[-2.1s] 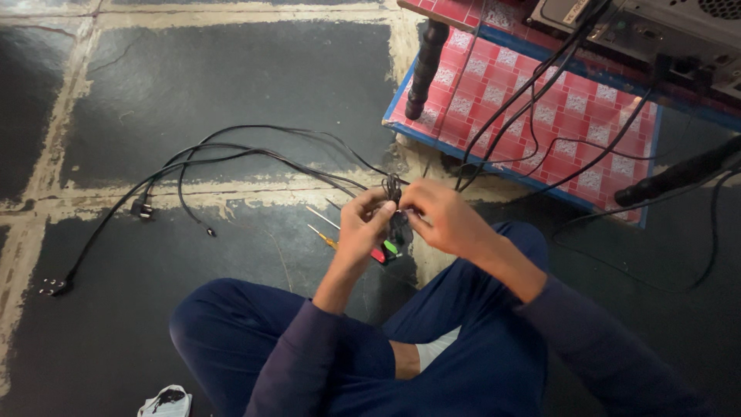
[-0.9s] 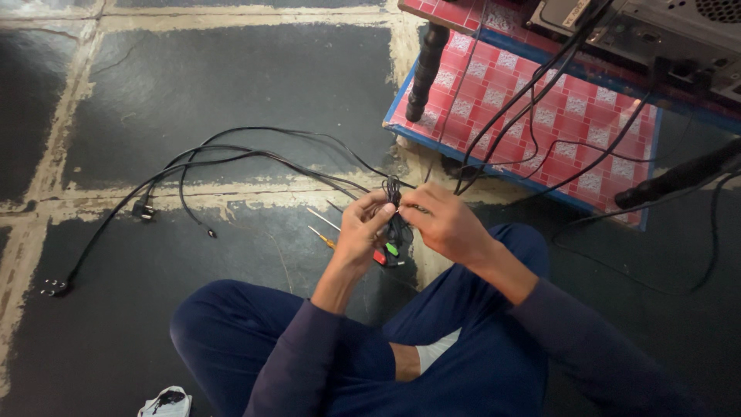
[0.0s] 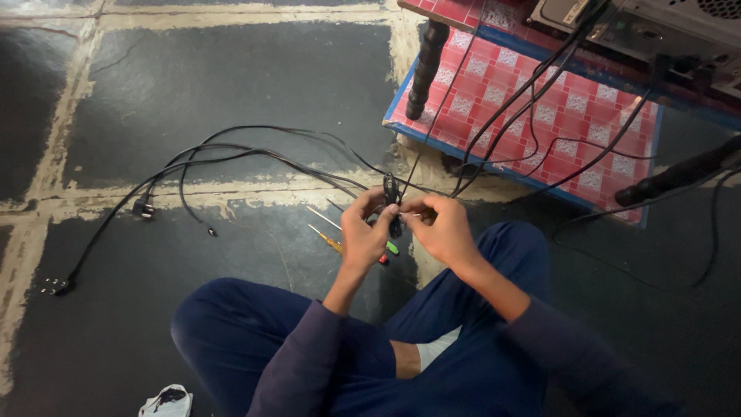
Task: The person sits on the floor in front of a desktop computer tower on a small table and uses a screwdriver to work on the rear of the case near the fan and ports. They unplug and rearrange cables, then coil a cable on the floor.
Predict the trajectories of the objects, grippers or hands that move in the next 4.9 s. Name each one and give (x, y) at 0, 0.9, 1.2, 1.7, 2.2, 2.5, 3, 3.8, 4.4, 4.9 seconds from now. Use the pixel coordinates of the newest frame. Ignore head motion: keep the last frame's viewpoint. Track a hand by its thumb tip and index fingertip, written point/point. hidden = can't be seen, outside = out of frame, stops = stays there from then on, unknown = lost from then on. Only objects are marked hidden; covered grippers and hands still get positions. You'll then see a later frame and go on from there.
thin black audio cable: (393, 204) (396, 207) (385, 220) (381, 211) (354, 211) (345, 214) (358, 216) (266, 171) (336, 222) (333, 205)
white twist tie: (406, 213) (409, 210) (398, 213) (406, 229) (406, 253) (398, 245) (388, 245) stops
left hand: (394, 207)/(391, 191) (399, 216)/(393, 192) (396, 220)/(393, 213) (373, 207)/(374, 202) (337, 204)/(342, 204) (324, 205)/(331, 210) (345, 214)/(346, 214) (241, 165)/(241, 158) (343, 235)/(338, 193) (322, 224)/(321, 184)
right hand: (404, 216)/(404, 210) (402, 222)/(409, 212) (404, 232)/(401, 220) (406, 237)/(406, 229) (418, 252)/(419, 247) (413, 249)/(414, 242) (400, 242)/(398, 235) (397, 237)/(390, 234) (340, 214)/(331, 216) (321, 222)/(310, 208)

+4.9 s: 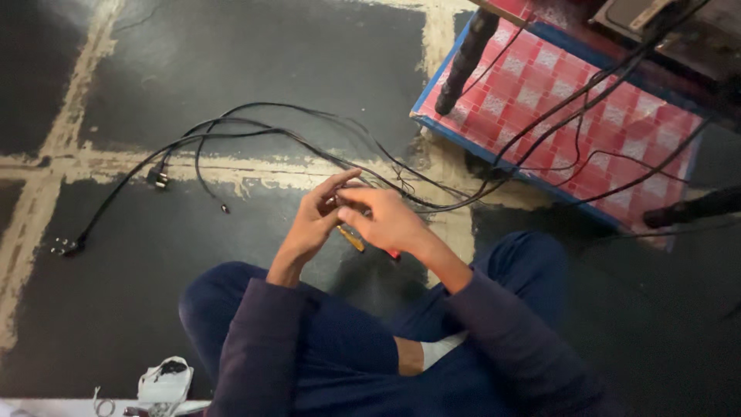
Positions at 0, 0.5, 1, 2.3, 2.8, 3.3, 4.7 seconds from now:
thin black audio cable: (368, 191) (285, 159) (257, 198) (227, 173) (108, 222) (203, 178) (387, 195)
left hand: (355, 209)/(359, 168) (242, 142)/(258, 123) (47, 213)/(54, 207) (169, 128)/(185, 133) (22, 191)/(46, 198) (127, 162)/(131, 162) (393, 254)/(390, 227)
right hand: (354, 208)/(343, 192) (381, 199)/(373, 191) (441, 150)/(440, 150) (365, 160)/(362, 157) (423, 166)/(421, 156) (410, 137)/(421, 96) (477, 276)/(479, 271)

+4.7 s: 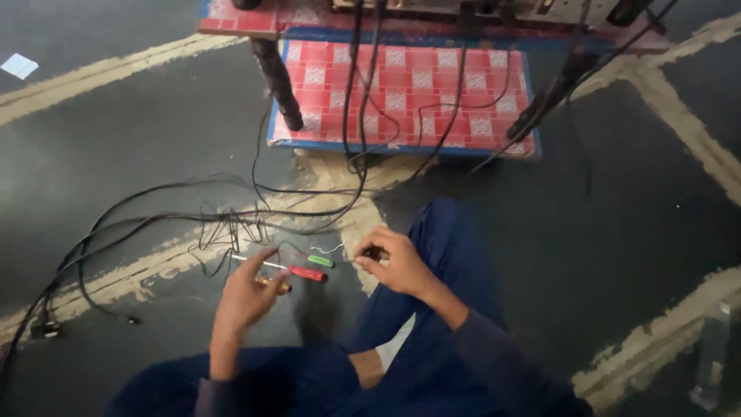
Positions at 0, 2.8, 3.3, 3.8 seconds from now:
thin black audio cable: (235, 229) (276, 195) (265, 201) (266, 206)
left hand: (286, 274)/(275, 251) (503, 3)/outside (436, 102)/(435, 90) (419, 135)/(417, 123)

